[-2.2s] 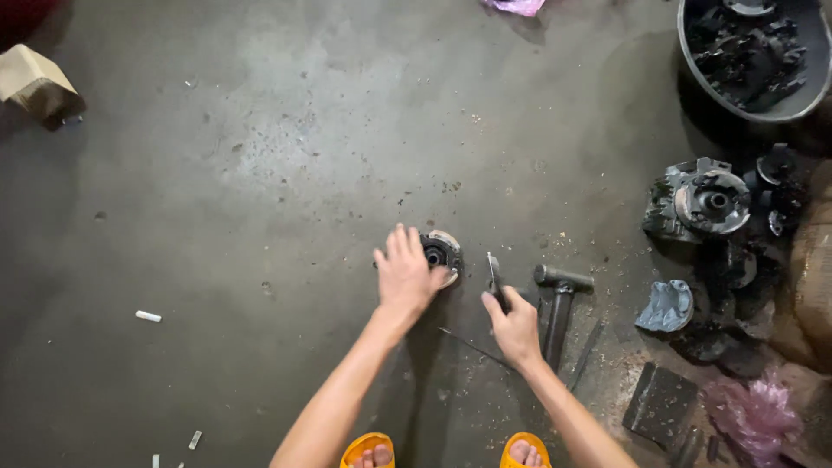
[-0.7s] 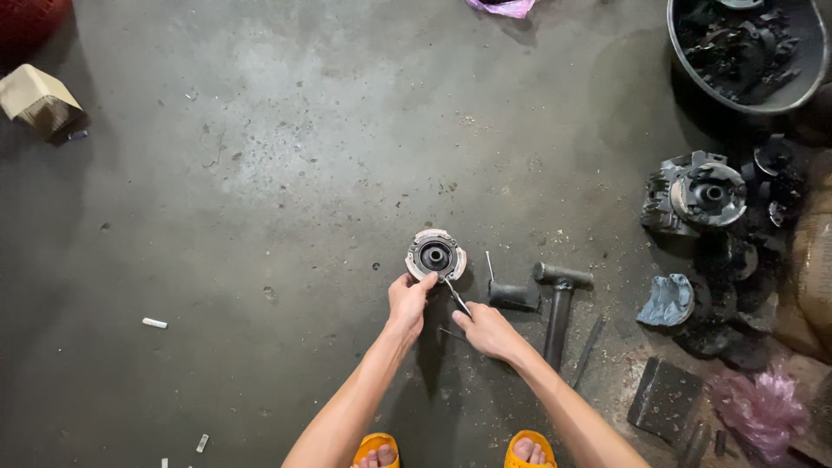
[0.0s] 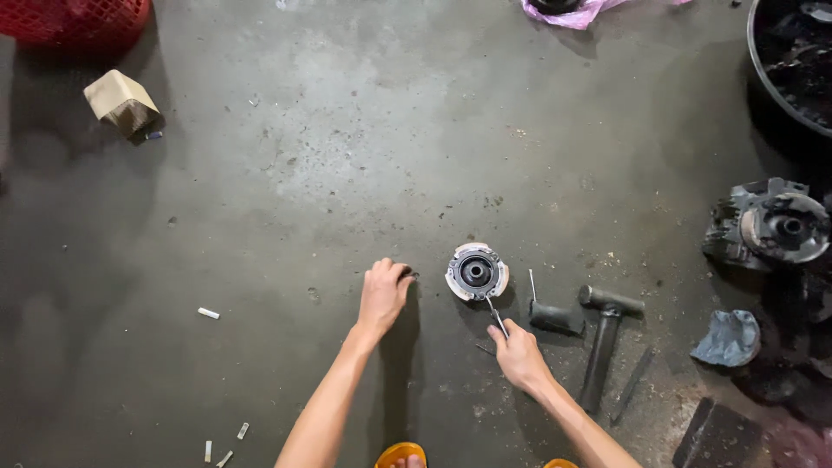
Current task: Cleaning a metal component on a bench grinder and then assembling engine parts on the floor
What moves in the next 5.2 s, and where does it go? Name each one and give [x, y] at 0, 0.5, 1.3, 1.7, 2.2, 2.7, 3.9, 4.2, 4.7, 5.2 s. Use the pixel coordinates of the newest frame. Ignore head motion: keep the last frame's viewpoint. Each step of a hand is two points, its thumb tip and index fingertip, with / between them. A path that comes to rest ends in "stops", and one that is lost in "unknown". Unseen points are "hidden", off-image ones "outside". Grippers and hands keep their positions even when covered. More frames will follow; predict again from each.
metal pliers: [498, 319] [496, 319] [496, 318] [502, 321] [505, 313] [510, 310] [496, 302] [526, 335] [519, 319] [498, 312]
left hand: [411, 279]/[408, 273] [455, 280]/[458, 269] [480, 299]/[477, 292] [480, 303]/[481, 293] [467, 297]/[477, 292] [468, 297]/[477, 293] [466, 298]/[477, 295] [485, 290]/[458, 250] [454, 307]/[472, 251] [471, 293]/[466, 286]
right hand: [495, 331]/[501, 344] [493, 333]/[498, 342] [490, 327]/[498, 344] [503, 338]/[512, 348] [508, 302]/[509, 319] [503, 307]/[512, 315] [498, 298]/[512, 295] [521, 331]/[529, 352] [521, 310]/[519, 328] [501, 299]/[500, 315]

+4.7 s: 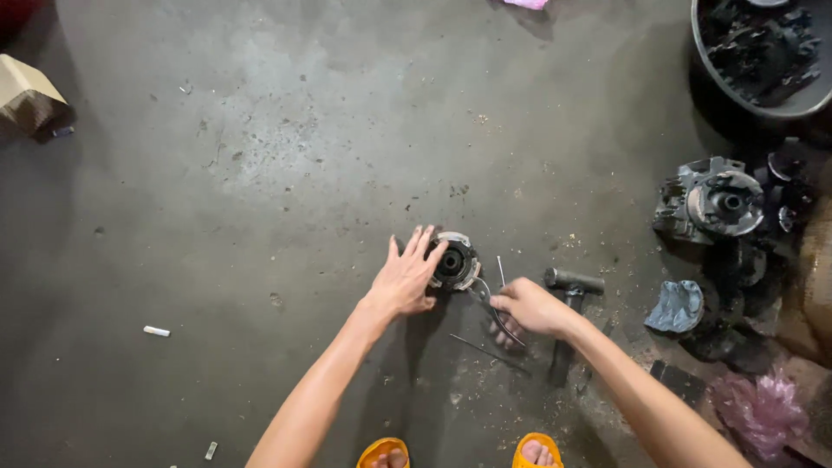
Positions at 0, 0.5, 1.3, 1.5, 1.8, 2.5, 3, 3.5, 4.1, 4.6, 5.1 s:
metal pliers: [493, 308] [471, 301] [467, 295] [467, 294] [504, 335] [484, 287] [474, 282] [478, 285] [474, 285] [475, 291] [473, 284]
left hand: [426, 300]/[441, 242] [444, 286]/[439, 280] [436, 286]/[448, 282] [437, 287]/[449, 281] [473, 281]/[440, 230] [451, 299]/[442, 249] [450, 290]/[451, 270] [444, 284]/[452, 278] stops
right hand: [494, 299]/[493, 317] [474, 289]/[473, 304] [463, 283]/[476, 299] [470, 286]/[483, 299] [508, 326]/[508, 345] [482, 295]/[500, 292] [477, 285]/[491, 284] [476, 281]/[489, 280] [476, 281]/[486, 282] [473, 294]/[487, 295] [473, 276]/[484, 279]

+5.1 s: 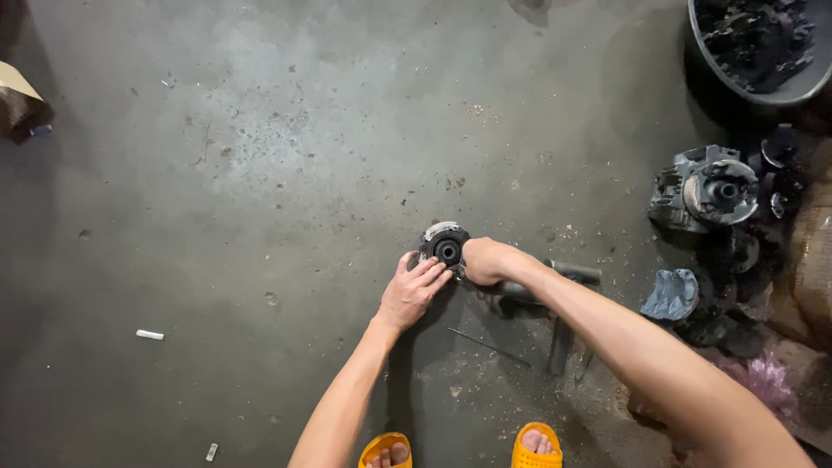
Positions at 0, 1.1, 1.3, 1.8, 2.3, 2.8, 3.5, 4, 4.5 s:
round metal clutch assembly: [446, 250] [447, 250] [447, 251] [448, 251] [440, 261] [440, 256] [413, 254] [394, 253] [400, 249]
metal pliers: [469, 279] [469, 279] [482, 267] [468, 266] [466, 274] [485, 268] [612, 343] [632, 371] hidden
dark cylinder tool with metal pin: [520, 294] [520, 294] [520, 294] [520, 294] [520, 294] [520, 294] [520, 294] [554, 306] [612, 342]
left hand: [440, 280]/[449, 274] [442, 284]/[447, 267] [443, 286]/[426, 247] [433, 282]/[427, 243] [448, 294]/[421, 237] [415, 290]/[428, 229] [426, 285]/[406, 228] [407, 286]/[385, 229] [408, 281]/[386, 225]
right hand: [469, 272]/[480, 274] [472, 279]/[484, 287] [485, 282]/[484, 282] [477, 284]/[481, 291] [478, 288]/[479, 291] [487, 279]/[487, 284] [596, 356]/[606, 345] [545, 326]/[569, 305] [492, 363]/[505, 356]

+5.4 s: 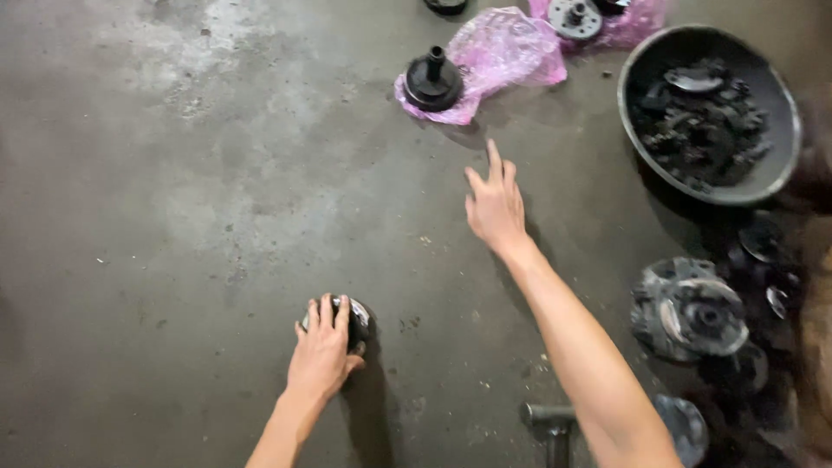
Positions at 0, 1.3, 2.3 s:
T-shaped metal hammer: [555, 432] [555, 432] [481, 268]
pink plastic bag: [497, 56] [485, 179] [515, 258]
black clutch drum with shaft: [433, 82] [434, 159] [443, 233]
right hand: [476, 203]/[471, 176] [456, 338]/[463, 304] [486, 302]/[494, 264]

